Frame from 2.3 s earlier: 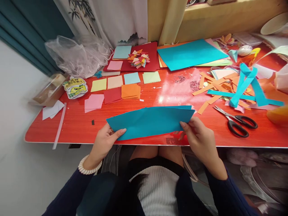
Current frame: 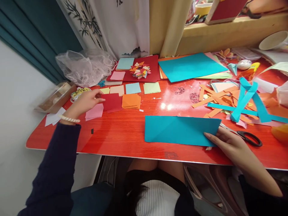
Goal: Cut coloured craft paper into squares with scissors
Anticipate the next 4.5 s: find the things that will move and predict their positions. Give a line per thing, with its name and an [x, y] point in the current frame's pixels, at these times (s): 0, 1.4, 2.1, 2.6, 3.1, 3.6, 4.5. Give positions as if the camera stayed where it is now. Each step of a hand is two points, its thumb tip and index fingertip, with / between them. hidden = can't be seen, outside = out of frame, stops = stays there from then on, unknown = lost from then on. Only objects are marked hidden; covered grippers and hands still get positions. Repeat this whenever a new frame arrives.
long teal paper sheets: [181, 130] [188, 128] [186, 127] [181, 124] [185, 121] [197, 112] [203, 122]
red paper square: [111, 101] [157, 129] [156, 127] [156, 124] [156, 123] [158, 118] [162, 124]
left hand: [106, 97]/[104, 96] [152, 129]/[146, 129] [148, 128]/[146, 131] [153, 126]/[144, 130] [147, 126]/[145, 128] [152, 125]/[148, 128] [154, 131]/[148, 135]
right hand: [204, 135]/[204, 133] [209, 134]/[211, 128] [209, 134]/[209, 129] [206, 125]/[207, 121] [206, 128]/[204, 121] [263, 143]/[201, 133] [169, 132]/[168, 139]

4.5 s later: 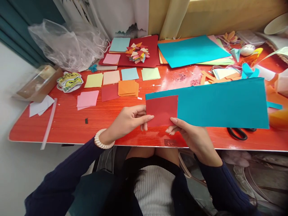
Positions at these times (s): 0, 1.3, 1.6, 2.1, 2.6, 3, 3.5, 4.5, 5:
long teal paper sheets: [209, 106] [188, 84] [190, 82] [187, 73] [185, 64] [184, 69] [186, 70] [184, 69] [182, 69]
red paper square: [162, 111] [154, 95] [154, 96] [152, 93] [147, 89] [149, 91] stops
black-handled scissors: [237, 131] [237, 131] [237, 131] [229, 127] [181, 123] [176, 115] [176, 115] [175, 114] [174, 114]
left hand: [154, 117]/[148, 123] [161, 99]/[159, 105] [161, 100]/[160, 102] [158, 96]/[158, 100] [155, 91]/[154, 95] [155, 94]/[156, 91] [156, 95]/[157, 94] [156, 94]/[157, 93] [155, 94]/[156, 92]
right hand: [170, 118]/[169, 126] [251, 134]/[244, 126] [251, 133]/[248, 122] [229, 136]/[240, 132] [178, 132]/[171, 123] [175, 120]/[163, 115] [177, 120]/[163, 115] [172, 119]/[166, 117] [170, 119]/[166, 117]

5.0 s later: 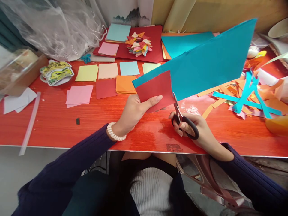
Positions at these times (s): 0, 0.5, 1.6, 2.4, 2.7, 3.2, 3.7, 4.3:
long teal paper sheets: [202, 67] [197, 75] [179, 86] [179, 88] [178, 88] stops
red paper square: [155, 91] [157, 96] [158, 98] [157, 100] [157, 100] [157, 102] stops
black-handled scissors: [181, 118] [181, 119] [181, 118] [179, 116] [179, 116] [178, 115] [178, 114] [176, 113]
left hand: [164, 95]/[163, 92] [166, 98]/[165, 103] [167, 101]/[167, 108] [166, 102]/[166, 109] [166, 102]/[165, 110] [166, 105]/[165, 112] [165, 106]/[165, 112] [164, 108]/[164, 114]
right hand: [178, 124]/[171, 121] [176, 121]/[171, 121] [174, 117]/[174, 126] [170, 115]/[175, 127] [170, 113]/[177, 129] [169, 111]/[177, 128] [169, 109]/[177, 127] [167, 107]/[175, 125]

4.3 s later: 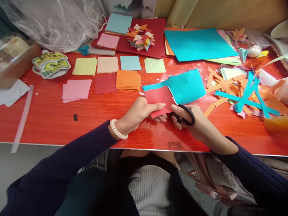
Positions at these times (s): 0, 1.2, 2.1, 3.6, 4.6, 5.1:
red paper square: [160, 101] [158, 103] [160, 105] [145, 83] [139, 76] [139, 76]
black-handled scissors: [180, 110] [176, 108] [177, 106] [184, 84] [169, 105] [169, 104]
left hand: [168, 105]/[167, 111] [167, 107]/[168, 114] [168, 109]/[168, 117] [158, 92]/[159, 95] [153, 85]/[154, 92] [153, 85]/[153, 93]
right hand: [171, 104]/[178, 123] [166, 102]/[175, 121] [165, 100]/[176, 118] [161, 86]/[172, 86] [156, 109]/[152, 105] [155, 107]/[154, 106]

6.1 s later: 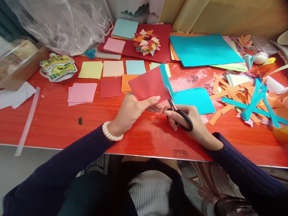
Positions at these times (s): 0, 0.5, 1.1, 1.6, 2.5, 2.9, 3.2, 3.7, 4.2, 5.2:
red paper square: [149, 86] [151, 90] [153, 93] [155, 95] [156, 97] [157, 98] [157, 99] [157, 99] [137, 74] [131, 73]
black-handled scissors: [175, 111] [175, 111] [176, 110] [176, 109] [176, 107] [176, 106] [176, 106] [175, 106] [174, 108] [149, 121]
narrow teal paper offcuts: hidden hidden hidden hidden hidden hidden hidden [171, 90] [171, 90] [156, 84]
left hand: [163, 95]/[162, 105] [164, 96]/[161, 109] [166, 101]/[164, 111] [167, 102]/[165, 114] [169, 105]/[165, 119] [168, 107]/[165, 119] [168, 108]/[165, 119] [168, 107]/[165, 117] [150, 83]/[147, 94] [146, 80]/[145, 91]
right hand: [162, 112]/[171, 122] [163, 111]/[174, 123] [168, 107]/[164, 98] [167, 107]/[166, 93] [166, 103]/[167, 93] [166, 102]/[167, 92] [166, 101]/[167, 92] [166, 103]/[167, 94] [164, 118]/[168, 91] [155, 84]/[157, 83]

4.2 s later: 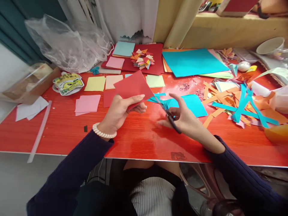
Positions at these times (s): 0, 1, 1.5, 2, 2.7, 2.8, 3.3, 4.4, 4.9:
red paper square: [134, 88] [129, 88] [132, 89] [136, 92] [135, 89] [131, 89] [144, 96] [178, 80] [197, 80]
black-handled scissors: [168, 114] [147, 127] stops
teal paper squares: hidden hidden hidden hidden hidden hidden hidden [145, 93] [156, 93]
narrow teal paper offcuts: [157, 98] [152, 93] hidden hidden hidden hidden hidden hidden hidden
small teal paper scrap: hidden hidden [156, 98] [152, 94] [152, 104] hidden hidden hidden hidden
left hand: [144, 95]/[143, 103] [141, 93]/[141, 101] [144, 95]/[143, 103] [146, 97]/[145, 103] [145, 95]/[143, 101] [142, 94]/[141, 101] [153, 104]/[149, 114] [139, 90]/[137, 95] [151, 89]/[150, 93]
right hand: [159, 123]/[162, 99] [151, 93]/[153, 92] unknown

